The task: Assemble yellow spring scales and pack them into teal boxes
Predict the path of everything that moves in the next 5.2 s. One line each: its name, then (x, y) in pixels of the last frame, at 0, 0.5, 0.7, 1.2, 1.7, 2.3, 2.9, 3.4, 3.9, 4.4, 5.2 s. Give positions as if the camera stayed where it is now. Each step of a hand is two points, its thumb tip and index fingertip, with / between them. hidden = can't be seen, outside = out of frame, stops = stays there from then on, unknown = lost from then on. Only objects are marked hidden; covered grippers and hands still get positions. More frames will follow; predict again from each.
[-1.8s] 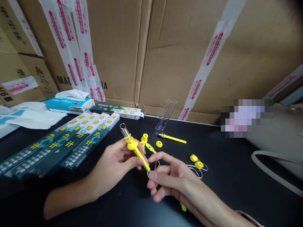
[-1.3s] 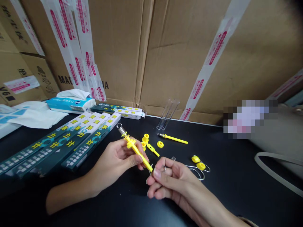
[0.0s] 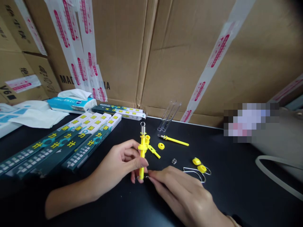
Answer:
yellow rod with spring and collar: (143, 154) (145, 161) (145, 162) (144, 163) (143, 163) (139, 157) (140, 168) (138, 176) (133, 182) (146, 167) (146, 165)
metal wire hook: (145, 177) (140, 185) (141, 183) (142, 185) (146, 191) (144, 190) (151, 205) (135, 217) (123, 220) hidden hidden
yellow slotted stem: (154, 151) (154, 151) (154, 151) (154, 151) (154, 151) (154, 151) (154, 151) (154, 151) (153, 150) (160, 148) (168, 165)
left hand: (155, 160)/(141, 157) (161, 163)/(149, 169) (160, 163)/(149, 170) (162, 169)/(150, 169) (155, 164)/(147, 163) (155, 161)/(140, 155) (144, 143)/(149, 157) (146, 149)/(149, 152) (148, 154)/(151, 172) (147, 163)/(149, 183) (148, 168)/(153, 178)
right hand: (156, 183)/(147, 179) (155, 190)/(151, 185) (157, 192)/(152, 190) (160, 191)/(152, 187) (162, 193)/(155, 183) (134, 207)/(135, 188) (144, 217)/outside outside (162, 158)/(157, 151) (166, 159)/(166, 163) (168, 175)/(162, 176)

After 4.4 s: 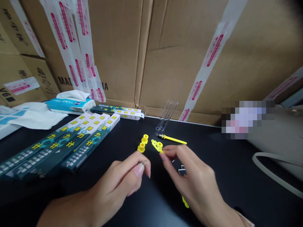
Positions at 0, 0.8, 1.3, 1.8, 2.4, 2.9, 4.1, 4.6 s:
yellow slotted stem: (158, 147) (164, 162) (163, 157) (162, 154) (166, 153) (162, 152) (154, 165) (153, 166)
left hand: (143, 161)/(147, 181) (145, 166)/(151, 176) (150, 161)/(155, 178) (147, 163)/(150, 185) (144, 166)/(143, 183) (140, 166)/(140, 183) (137, 169)/(141, 179) (138, 169)/(142, 178)
right hand: (163, 157)/(163, 162) (164, 172)/(159, 174) (164, 161)/(160, 170) (163, 159)/(158, 170) (165, 157)/(154, 160) (164, 156)/(162, 169) (159, 168)/(151, 165) (161, 171)/(153, 166)

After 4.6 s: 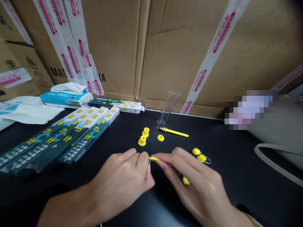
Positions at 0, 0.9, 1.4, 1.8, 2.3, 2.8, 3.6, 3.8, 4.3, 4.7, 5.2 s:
yellow slotted stem: (156, 160) (155, 161) (155, 164) (154, 164) (154, 165) (154, 166) (154, 165) (155, 164) (156, 167) (153, 161) (158, 157)
left hand: (140, 162)/(143, 171) (141, 163)/(144, 173) (140, 165)/(144, 174) (139, 167)/(142, 177) (137, 170)/(140, 178) (138, 166)/(141, 179) (130, 173)/(140, 180) (126, 173)/(141, 177) (128, 173)/(142, 179) (130, 169)/(142, 175) (144, 165)/(146, 175)
right hand: (164, 164)/(155, 159) (164, 165)/(154, 164) (165, 170)/(156, 170) (165, 170)/(156, 169) (165, 171)/(155, 172) (163, 170)/(152, 169) (156, 169)/(150, 170) (154, 166)/(148, 170) (154, 163)/(160, 179) (167, 171)/(154, 167) (159, 153)/(164, 168)

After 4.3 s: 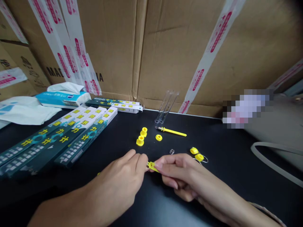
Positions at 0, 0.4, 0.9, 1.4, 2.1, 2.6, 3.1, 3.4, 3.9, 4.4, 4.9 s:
yellow rod with spring and collar: hidden hidden (145, 161) (136, 162) (129, 166) (124, 169) (118, 174) (110, 183) (111, 186) (115, 183) (114, 183)
metal wire hook: hidden hidden hidden hidden (92, 206) (95, 205) (96, 207) (98, 217) (100, 218) (102, 221) (102, 221)
yellow slotted stem: (153, 166) (151, 161) (155, 156) (156, 154) (153, 149) (148, 145) (150, 149) (151, 153) (152, 151) (150, 144) (150, 144)
clear plastic tube: (169, 108) (169, 108) (169, 108) (169, 108) (169, 108) (169, 108) (169, 108) (169, 108) (169, 108) (169, 108) (187, 105)
left hand: (125, 173)/(140, 179) (128, 169)/(139, 175) (142, 165)/(143, 175) (150, 159)/(149, 159) (151, 154)/(146, 168) (150, 152)/(148, 163) (149, 156)/(147, 168) (149, 158)/(147, 170) (149, 157)/(147, 169) (150, 151)/(149, 163) (150, 149)/(149, 163)
right hand: (151, 163)/(157, 179) (164, 171)/(152, 167) (157, 152)/(162, 168) (161, 146)/(155, 145) (174, 135)/(165, 132) (178, 132)/(175, 131) (163, 146)/(162, 144) (156, 149)/(157, 145) (149, 161)/(149, 138) (162, 119)/(170, 110) (174, 113)/(178, 114)

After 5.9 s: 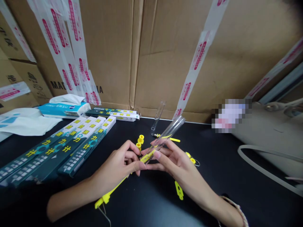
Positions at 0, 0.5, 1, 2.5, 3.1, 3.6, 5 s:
yellow rod with spring and collar: (116, 187) (120, 191) (120, 192) (148, 166) (153, 161) (154, 156) (149, 152)
metal wire hook: (106, 216) (111, 224) (112, 224) (131, 204) (148, 193) (135, 181) hidden
yellow slotted stem: (148, 156) (147, 154) (148, 154) (171, 137) (177, 132) (178, 127) (177, 135)
clear plastic tube: (164, 138) (163, 141) (160, 140) (176, 133) (182, 128) (164, 145) (162, 145)
left hand: (149, 163)/(138, 156) (150, 186)/(133, 145) (151, 188)/(136, 149) (150, 176)/(146, 157) (151, 182)/(145, 164) (147, 171)/(141, 161) (141, 157)/(139, 179)
right hand: (155, 150)/(153, 148) (148, 156)/(149, 147) (149, 155)/(147, 146) (164, 146)/(164, 136) (171, 137)/(169, 129) (155, 159)/(152, 147) (159, 147)/(152, 135)

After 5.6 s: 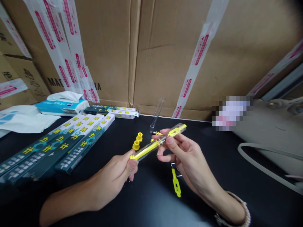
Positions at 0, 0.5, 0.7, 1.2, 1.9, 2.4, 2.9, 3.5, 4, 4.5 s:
yellow rod with spring and collar: (147, 149) (146, 153) (134, 154) (122, 165) (136, 154) (130, 145) (128, 144) (126, 142) stops
metal wire hook: hidden hidden (117, 187) (103, 187) (105, 187) (106, 181) (104, 180) stops
yellow slotted stem: (176, 131) (172, 129) (164, 137) (160, 154) (156, 146) (146, 131) (144, 131) stops
clear plastic tube: (159, 141) (158, 142) (161, 139) (140, 159) (144, 150) (134, 140) (133, 139) (132, 138) stops
yellow plastic nut: hidden hidden hidden (186, 153) (186, 153) (186, 153) (180, 149) (175, 148) (168, 148) (165, 148)
yellow cap with wire hook: hidden hidden hidden (192, 160) (192, 160) (189, 158) hidden hidden hidden (182, 152)
left hand: (137, 156)/(132, 175) (141, 160)/(135, 179) (141, 153)/(139, 167) (125, 136)/(139, 151) (142, 152)/(140, 153) (133, 141)/(131, 143) (132, 141)/(131, 143) stops
right hand: (165, 135)/(160, 132) (163, 137)/(158, 130) (162, 139)/(157, 131) (139, 166)/(139, 153) (176, 148)/(172, 142) (183, 160)/(180, 154) (177, 152)/(175, 153) (163, 145)/(159, 143) (159, 142)/(154, 140) (184, 127)/(180, 125)

